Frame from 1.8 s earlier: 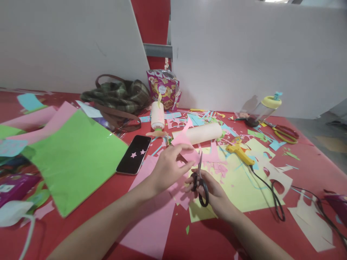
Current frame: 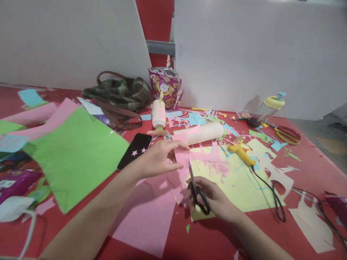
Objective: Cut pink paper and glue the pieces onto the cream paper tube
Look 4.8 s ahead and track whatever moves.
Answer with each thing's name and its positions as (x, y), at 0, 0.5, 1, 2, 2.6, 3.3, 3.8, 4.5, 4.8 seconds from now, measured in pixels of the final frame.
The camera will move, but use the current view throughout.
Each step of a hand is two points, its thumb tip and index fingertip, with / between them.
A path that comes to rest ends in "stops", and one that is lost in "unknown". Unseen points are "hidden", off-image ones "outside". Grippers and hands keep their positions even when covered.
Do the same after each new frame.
black-handled scissors: (196, 188) (197, 186) (198, 185) (198, 185) (198, 186) (197, 185) (197, 186) (201, 184) (201, 184)
small pink paper cutout: (183, 155) (184, 157) (185, 159) (185, 157) (184, 157) (184, 157) (184, 157) (189, 167) (190, 168)
left hand: (181, 164)/(189, 151) (183, 166)/(191, 154) (186, 167)/(193, 153) (186, 166)/(193, 150) (184, 166)/(192, 150) (185, 167)/(192, 151) (185, 167)/(193, 151) (190, 177)/(201, 158) (192, 179)/(203, 158)
right hand: (196, 197)/(188, 185) (203, 197)/(189, 182) (203, 194)/(189, 182) (202, 193)/(191, 183) (199, 192)/(192, 184) (198, 194)/(191, 185) (201, 196)/(191, 184) (207, 195)/(192, 184) (206, 193)/(193, 183)

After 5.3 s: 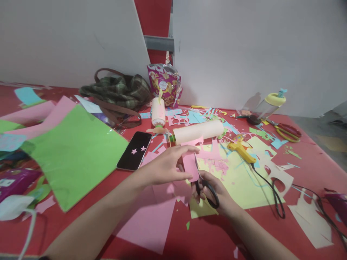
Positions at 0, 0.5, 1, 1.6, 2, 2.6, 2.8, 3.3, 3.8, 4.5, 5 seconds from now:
black-handled scissors: (201, 182) (201, 182) (199, 182) (199, 182) (199, 182) (199, 181) (199, 181) (200, 180) (219, 170) stops
small pink paper cutout: (190, 165) (190, 164) (190, 163) (190, 164) (190, 164) (189, 164) (189, 164) (190, 163) (193, 159) (199, 163) (199, 162)
left hand: (191, 176)/(203, 154) (191, 175)/(203, 152) (192, 176)/(203, 152) (191, 176)/(202, 152) (191, 175)/(201, 152) (193, 175)/(188, 164) (193, 175)/(189, 166) (192, 173)/(192, 166) (194, 160)/(196, 161) (197, 159)/(189, 155) (197, 159)/(189, 155)
right hand: (203, 189)/(193, 181) (201, 188)/(193, 181) (199, 189)/(193, 180) (198, 189)/(194, 181) (199, 188)/(195, 181) (199, 187)/(195, 181) (200, 188)/(195, 180) (206, 192)/(194, 178) (206, 175)/(212, 166) stops

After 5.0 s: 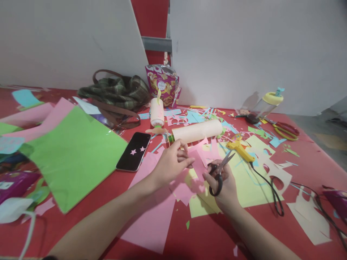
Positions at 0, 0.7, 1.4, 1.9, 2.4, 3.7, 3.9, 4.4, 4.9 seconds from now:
black-handled scissors: (219, 170) (219, 170) (211, 172) (200, 179) (198, 181) (201, 177) (203, 177) stops
small pink paper cutout: (198, 162) (199, 164) (192, 155) (184, 150) (184, 158) (191, 171) (192, 172) stops
left hand: (196, 159)/(187, 154) (194, 159)/(196, 158) (187, 151)/(189, 149) (180, 145)/(182, 142) (181, 152)/(185, 150) (189, 161)/(194, 159) (190, 162)/(195, 161) stops
right hand: (204, 172)/(212, 166) (204, 173)/(213, 166) (202, 178)/(205, 166) (192, 189)/(194, 175) (191, 192)/(191, 177) (206, 189)/(200, 177) (210, 189)/(200, 177) (207, 182)/(203, 176) (204, 181)/(202, 178)

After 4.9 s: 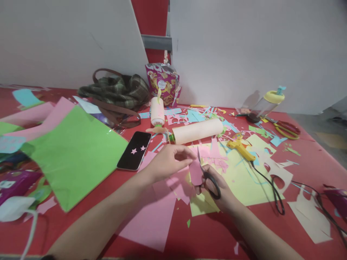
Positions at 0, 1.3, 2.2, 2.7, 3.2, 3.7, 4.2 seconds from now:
black-handled scissors: (204, 174) (203, 174) (204, 169) (206, 168) (205, 171) (206, 171) (197, 177)
small pink paper cutout: (196, 172) (196, 175) (194, 174) (193, 176) (192, 188) (187, 174) (182, 163)
left hand: (193, 161)/(197, 160) (193, 164)/(198, 164) (192, 165)/(196, 165) (184, 165)/(194, 171) (183, 185)/(195, 195) (181, 170)/(193, 177) (174, 155)/(186, 159)
right hand: (205, 180)/(203, 177) (206, 182)/(204, 181) (203, 175)/(207, 172) (211, 177)/(208, 171) (196, 186)/(208, 172) (197, 182)/(208, 173) (202, 189)/(200, 180)

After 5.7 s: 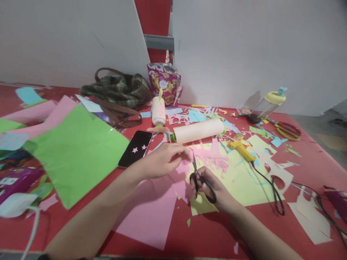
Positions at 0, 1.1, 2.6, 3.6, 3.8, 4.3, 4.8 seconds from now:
black-handled scissors: (198, 177) (199, 179) (199, 170) (197, 172) (197, 171) (197, 171) (200, 169)
small pink paper cutout: (184, 162) (184, 163) (166, 158) (149, 146) (153, 147) (158, 145) (165, 154)
left hand: (179, 158)/(192, 162) (179, 157)/(190, 162) (167, 155)/(170, 156) (152, 139)/(156, 141) (154, 139)/(159, 137) (157, 138)/(165, 133) (169, 160)/(167, 153)
right hand: (203, 185)/(201, 181) (200, 186)/(202, 181) (203, 175)/(203, 168) (202, 176)/(201, 172) (202, 176)/(201, 172) (202, 176)/(200, 171) (204, 174)/(203, 169)

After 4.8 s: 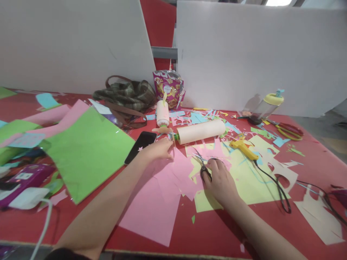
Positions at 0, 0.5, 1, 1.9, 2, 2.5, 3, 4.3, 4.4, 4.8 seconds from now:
small pink paper cutout: (169, 152) (169, 155) (166, 149) (175, 142) (175, 142) (184, 147) (193, 157) (184, 170) (183, 169) (184, 172)
pink paper scrap: (186, 181) (186, 181) (180, 178) (190, 170) (192, 167) (201, 164) (202, 170) (188, 173) (187, 170) (187, 173)
left hand: (173, 158)/(171, 152) (172, 155)/(171, 154) (164, 134)/(167, 137) (163, 133)/(171, 135) (164, 133)/(171, 136) (174, 142)/(182, 145) (181, 149)/(189, 154) (176, 168)/(181, 171) (176, 169)/(182, 169) (177, 169)/(185, 171)
right hand: (207, 171)/(206, 166) (197, 181)/(194, 180) (191, 193)/(185, 191) (205, 173)/(202, 169) (208, 170)/(207, 167) (208, 169)/(209, 171) (206, 168)/(212, 174) (198, 178)/(192, 169) (197, 177)/(191, 168) (199, 176)/(193, 169)

